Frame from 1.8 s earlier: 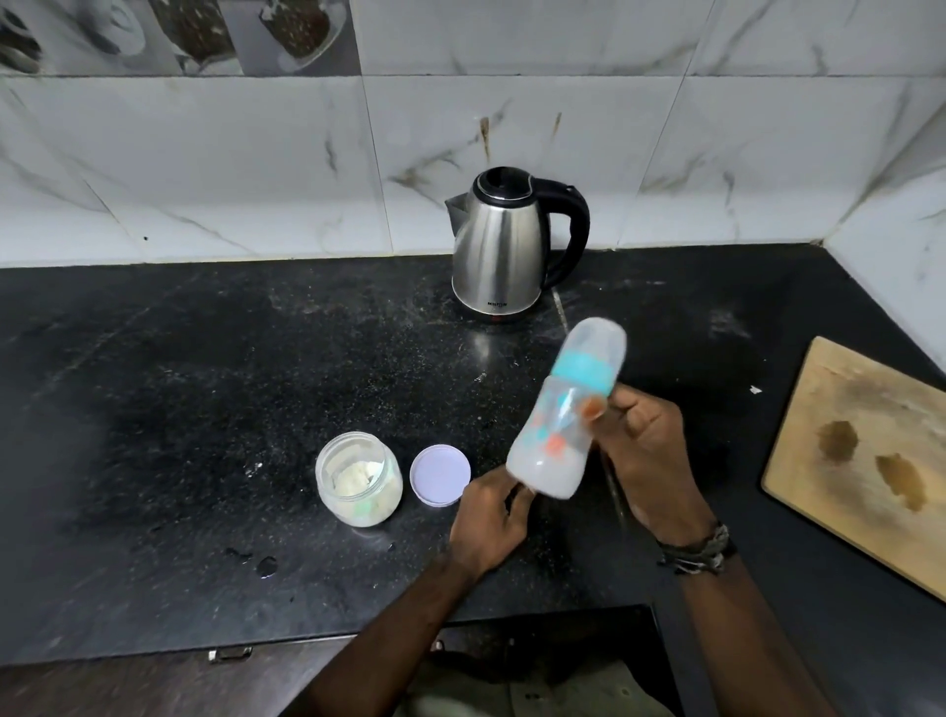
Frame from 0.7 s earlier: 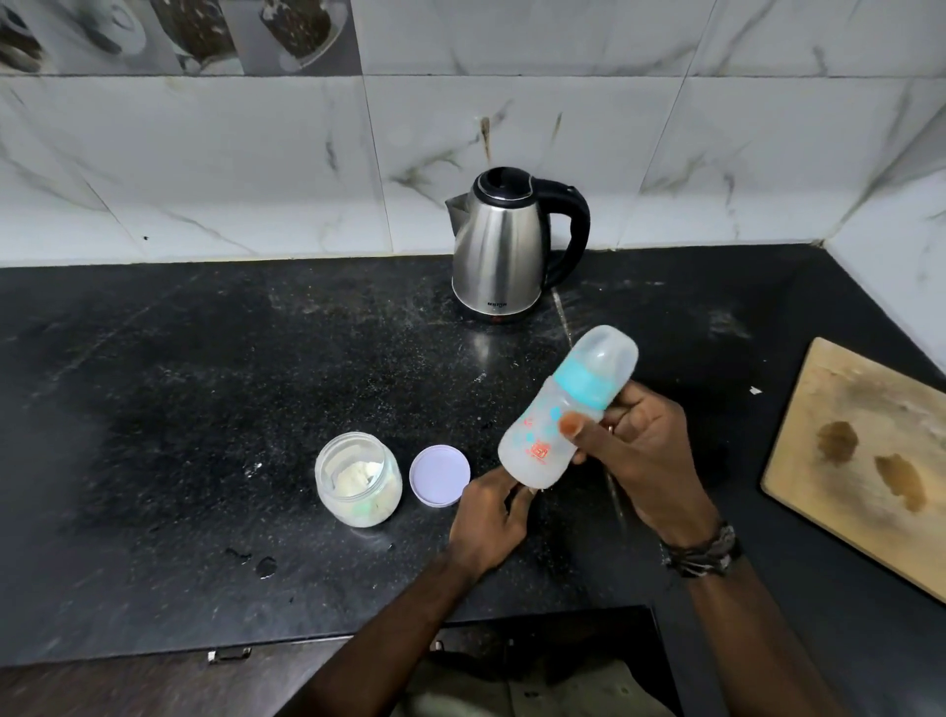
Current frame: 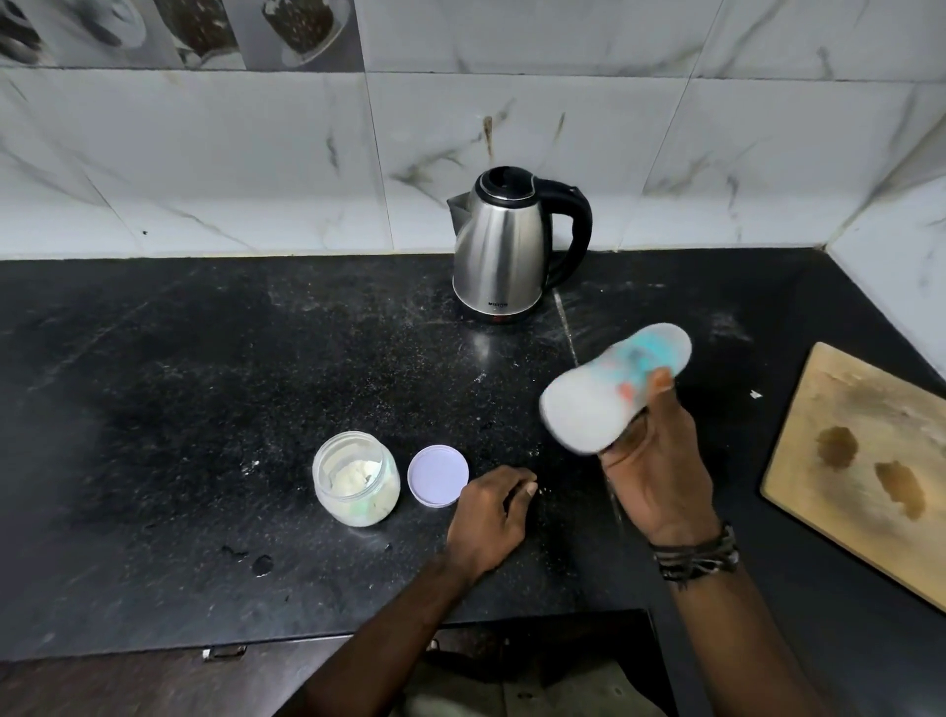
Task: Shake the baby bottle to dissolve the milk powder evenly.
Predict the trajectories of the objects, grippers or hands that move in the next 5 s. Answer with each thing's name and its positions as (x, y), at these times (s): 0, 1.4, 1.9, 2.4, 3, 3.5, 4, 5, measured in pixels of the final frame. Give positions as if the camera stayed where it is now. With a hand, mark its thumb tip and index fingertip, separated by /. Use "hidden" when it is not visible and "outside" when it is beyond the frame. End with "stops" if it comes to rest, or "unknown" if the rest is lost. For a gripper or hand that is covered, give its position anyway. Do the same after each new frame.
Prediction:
baby bottle with turquoise collar: (613, 387) (594, 402) (586, 407) (619, 394) (620, 397) (581, 430) (607, 396) (577, 425)
right hand: (643, 377)/(597, 374) (626, 387)/(584, 385) (616, 398)/(578, 393) (657, 391)/(594, 373) (657, 393)/(602, 376) (605, 426)/(573, 400) (630, 400)/(588, 384) (603, 415)/(567, 398)

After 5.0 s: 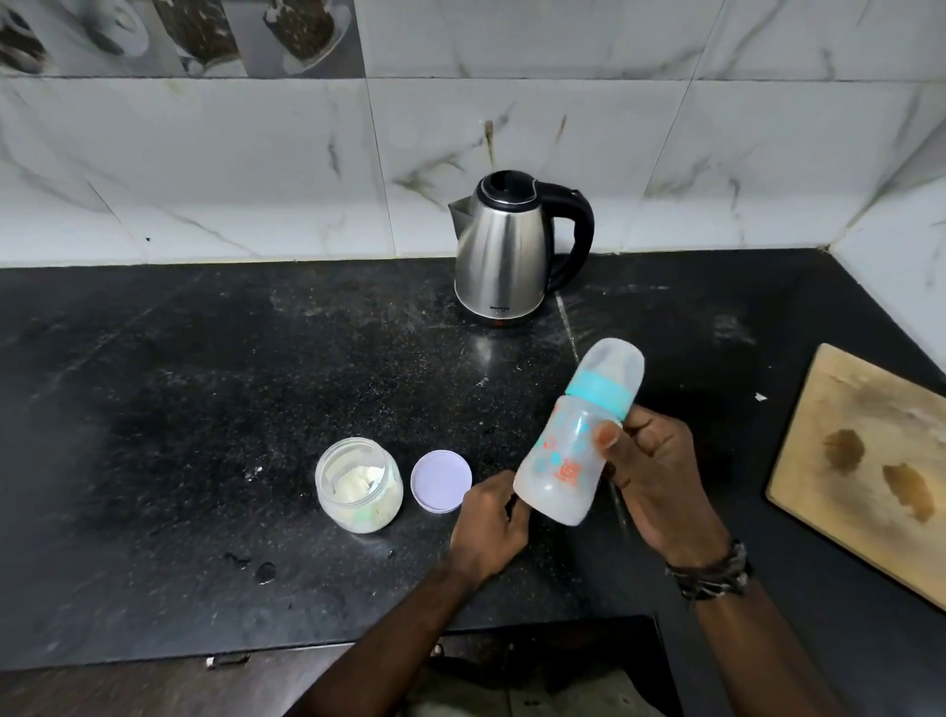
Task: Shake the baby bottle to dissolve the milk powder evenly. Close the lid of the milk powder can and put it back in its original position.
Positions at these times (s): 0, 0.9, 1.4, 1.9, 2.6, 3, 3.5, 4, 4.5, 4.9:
baby bottle with turquoise collar: (581, 432) (593, 401) (562, 332) (528, 316) (520, 325) stops
clear milk powder jar: (359, 486) (359, 486) (359, 486) (359, 486) (359, 486) (359, 486) (359, 486) (359, 486) (379, 487) (468, 480)
round lavender lid: (442, 482) (442, 482) (442, 482) (442, 482) (442, 482) (442, 482) (439, 480) (455, 461) (497, 442) (501, 436)
left hand: (525, 490)/(528, 489) (528, 485)/(536, 479) (528, 483)/(536, 479) (528, 484)/(536, 479) (527, 484)/(534, 479) (468, 493)/(474, 486) (375, 539)/(364, 537) (401, 528)/(308, 478) (428, 513)/(360, 460) (499, 513)/(443, 437)
right hand: (607, 422)/(571, 403) (592, 400)/(590, 385) (543, 351)/(565, 327) (514, 333)/(536, 308) (540, 364)/(562, 335) (461, 459)/(481, 446) (418, 523)/(425, 449) (429, 479)/(431, 419) (485, 452)/(519, 453) (494, 471)/(500, 423)

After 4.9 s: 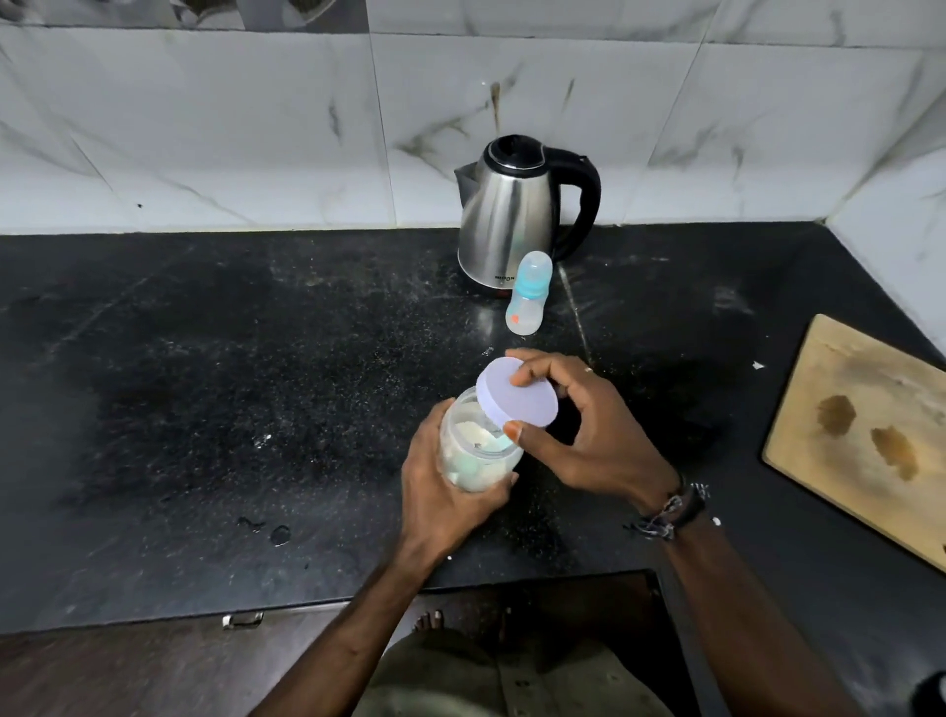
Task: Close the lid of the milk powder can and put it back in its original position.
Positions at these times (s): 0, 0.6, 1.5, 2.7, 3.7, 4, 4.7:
clear milk powder jar: (480, 442) (500, 450) (498, 459) (482, 461) (472, 425) (463, 387) (461, 301)
round lavender lid: (517, 395) (521, 425) (518, 437) (493, 437) (482, 401) (465, 365) (459, 283)
left hand: (510, 473)/(454, 401) (522, 485)/(477, 398) (526, 498)/(476, 409) (498, 507)/(476, 408) (501, 452)/(449, 380) (504, 420)/(438, 351) (494, 332)/(435, 286)
right hand: (511, 429)/(516, 383) (535, 461)/(473, 416) (512, 487)/(468, 395) (464, 475)/(468, 383) (460, 413)/(487, 358) (518, 370)/(520, 351) (528, 392)/(528, 383)

